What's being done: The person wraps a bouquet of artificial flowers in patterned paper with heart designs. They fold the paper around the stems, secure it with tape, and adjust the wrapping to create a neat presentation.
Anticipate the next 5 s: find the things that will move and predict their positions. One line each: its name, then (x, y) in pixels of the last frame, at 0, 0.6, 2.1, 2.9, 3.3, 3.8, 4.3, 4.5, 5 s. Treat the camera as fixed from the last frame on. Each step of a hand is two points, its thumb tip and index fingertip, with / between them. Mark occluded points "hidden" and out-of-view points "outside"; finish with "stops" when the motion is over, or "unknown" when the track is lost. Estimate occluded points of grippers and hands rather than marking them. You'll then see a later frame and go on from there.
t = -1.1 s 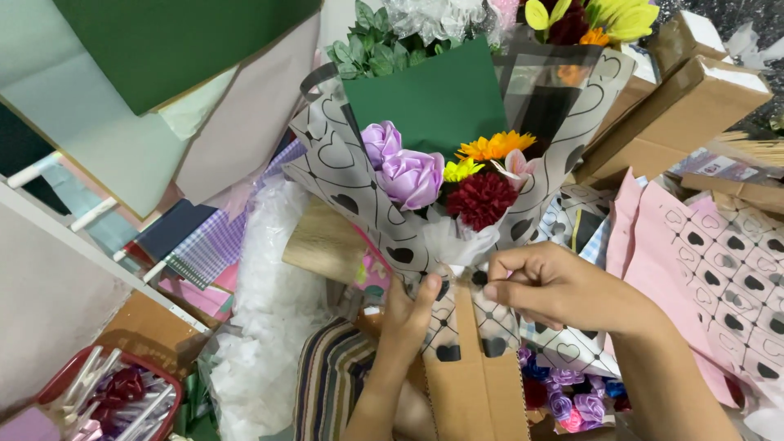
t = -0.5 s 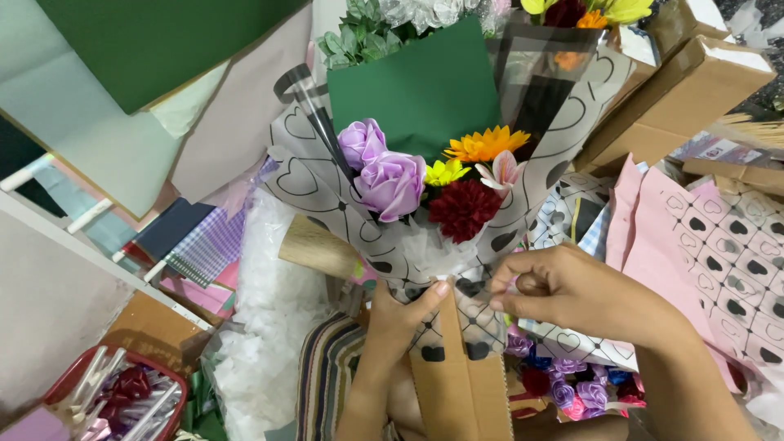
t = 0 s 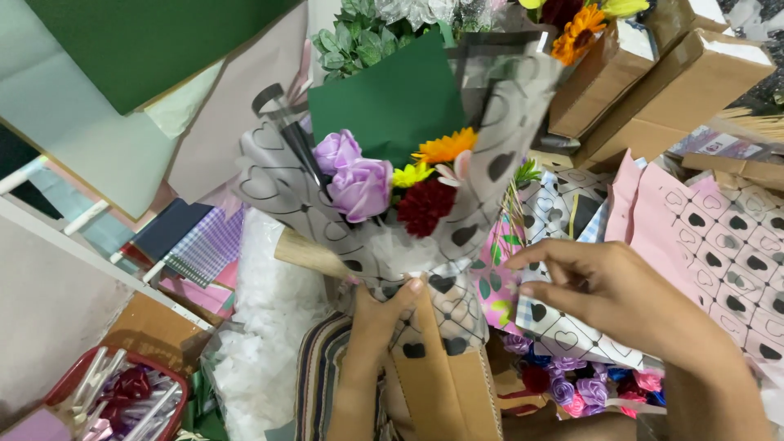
flower bouquet in heart-patterned paper: (402, 206) (383, 216) (384, 215) (324, 218) (364, 235) (378, 243) (378, 249) (384, 243) (393, 247)
left hand: (419, 280)/(390, 253) (392, 295)/(368, 270) (410, 287)/(385, 268) (345, 304)/(372, 292) (370, 317)/(357, 288) (386, 320)/(376, 289) (388, 333)/(375, 298) (395, 328)/(383, 286) (398, 334)/(385, 296)
right hand: (524, 295)/(507, 275) (505, 249)/(461, 258) (525, 314)/(542, 311) (495, 304)/(476, 287) (462, 330)/(455, 330) (473, 310)/(465, 317) (466, 323)/(464, 311) (472, 310)/(475, 291) (482, 320)/(498, 298)

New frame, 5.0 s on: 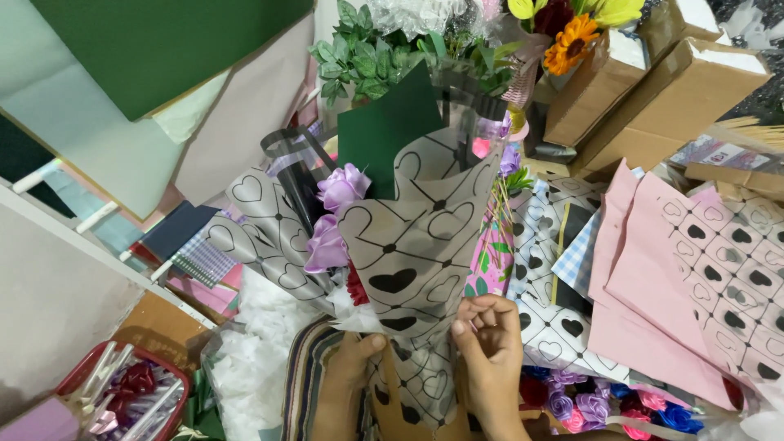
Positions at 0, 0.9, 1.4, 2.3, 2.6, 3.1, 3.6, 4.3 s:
flower bouquet in heart-patterned paper: (382, 251) (370, 248) (383, 247) (396, 246) (380, 234) (448, 256) (474, 284) (488, 328)
left hand: (382, 337)/(374, 300) (373, 331)/(367, 302) (377, 330)/(376, 293) (386, 327)/(379, 300) (386, 323)/(374, 288) (449, 338)/(412, 287) (453, 366)/(432, 316) (459, 397)/(413, 361)
right hand: (456, 325)/(474, 304) (453, 317)/(451, 319) (471, 316)/(468, 318) (469, 304)/(466, 320) (452, 312)/(439, 295) (459, 336)/(480, 340) (488, 375)/(491, 370) (646, 418)/(644, 429)

